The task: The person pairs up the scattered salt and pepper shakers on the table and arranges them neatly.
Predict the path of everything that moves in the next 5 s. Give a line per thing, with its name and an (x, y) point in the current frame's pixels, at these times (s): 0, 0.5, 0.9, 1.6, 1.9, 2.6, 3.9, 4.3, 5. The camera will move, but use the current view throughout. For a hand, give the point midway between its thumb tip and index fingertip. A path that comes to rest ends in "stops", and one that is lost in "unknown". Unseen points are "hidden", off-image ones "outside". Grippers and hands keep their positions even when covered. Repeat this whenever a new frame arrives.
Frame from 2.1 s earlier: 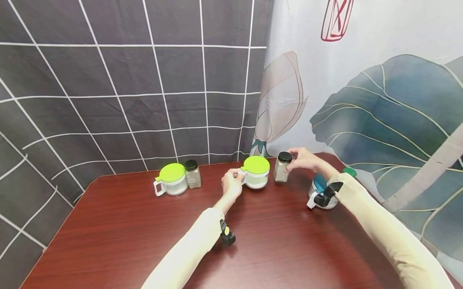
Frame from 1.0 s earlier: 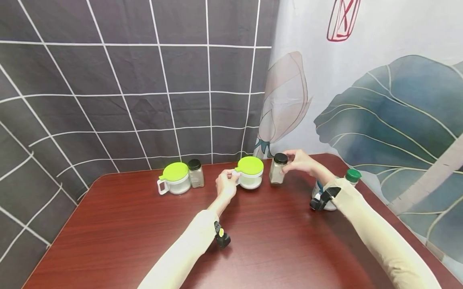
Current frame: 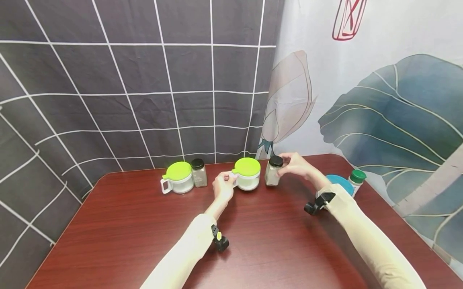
white seasoning pot with lime green lid: (247, 173) (242, 173) (240, 172) (235, 172) (234, 172) (232, 171) stops
glass shaker with black cap: (273, 171) (270, 170) (267, 169) (261, 167) (258, 168) (256, 168) (253, 168) stops
left hand: (237, 174) (234, 174) (231, 174) (226, 174) (224, 174) (223, 173) (221, 175) stops
right hand: (279, 170) (274, 168) (273, 168) (266, 166) (264, 166) (262, 166) (258, 166) stops

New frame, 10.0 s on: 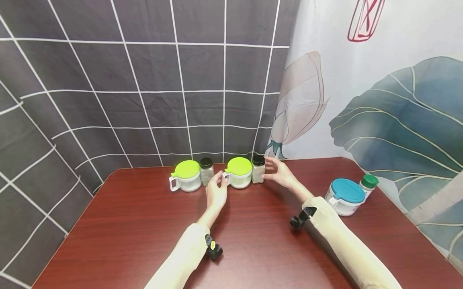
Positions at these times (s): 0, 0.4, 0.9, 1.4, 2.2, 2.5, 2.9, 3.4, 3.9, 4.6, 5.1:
left hand: (226, 176) (227, 177) (231, 179) (243, 182) (258, 186) (262, 187) (270, 187) (279, 187) (293, 187) (306, 190) (309, 190)
right hand: (266, 167) (269, 169) (271, 171) (280, 169) (292, 173) (297, 174) (305, 173) (315, 167) (327, 165) (340, 168) (349, 168)

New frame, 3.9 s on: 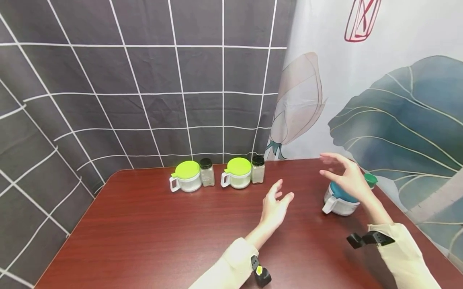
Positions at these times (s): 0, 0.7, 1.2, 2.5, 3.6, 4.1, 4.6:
left hand: (291, 187) (305, 189) (307, 189) (318, 193) (326, 201) (328, 199) (331, 201)
right hand: (325, 164) (338, 168) (347, 167) (364, 166) (376, 173) (373, 176) (371, 178)

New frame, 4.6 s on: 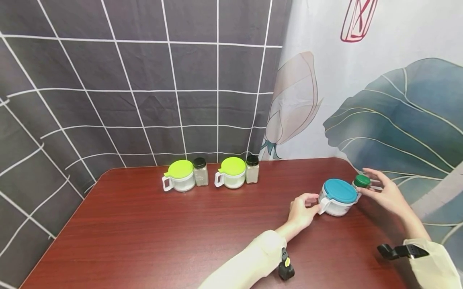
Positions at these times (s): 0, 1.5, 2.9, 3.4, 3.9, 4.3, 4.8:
white seasoning pot with blue lid: (338, 197) (338, 197) (331, 197) (331, 197) (329, 198) (324, 196) (318, 193)
small shaker with green cap: (360, 186) (359, 187) (358, 190) (358, 191) (356, 192) (353, 191) (347, 189)
left hand: (325, 202) (330, 206) (322, 196) (321, 197) (319, 198) (314, 196) (307, 192)
right hand: (365, 179) (364, 183) (363, 188) (363, 189) (360, 189) (358, 187) (353, 186)

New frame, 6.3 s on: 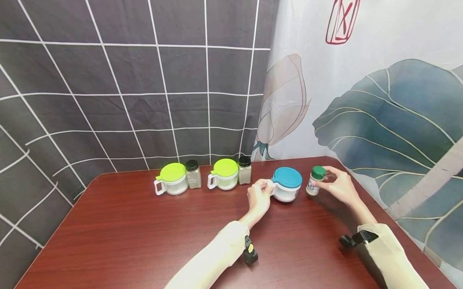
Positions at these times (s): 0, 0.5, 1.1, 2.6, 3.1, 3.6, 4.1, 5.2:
white seasoning pot with blue lid: (287, 184) (280, 180) (277, 176) (275, 172) stops
small shaker with green cap: (315, 181) (307, 176) (301, 174) (293, 171) stops
left hand: (276, 184) (272, 181) (268, 178) (267, 175) stops
right hand: (319, 176) (311, 172) (304, 170) (297, 167) stops

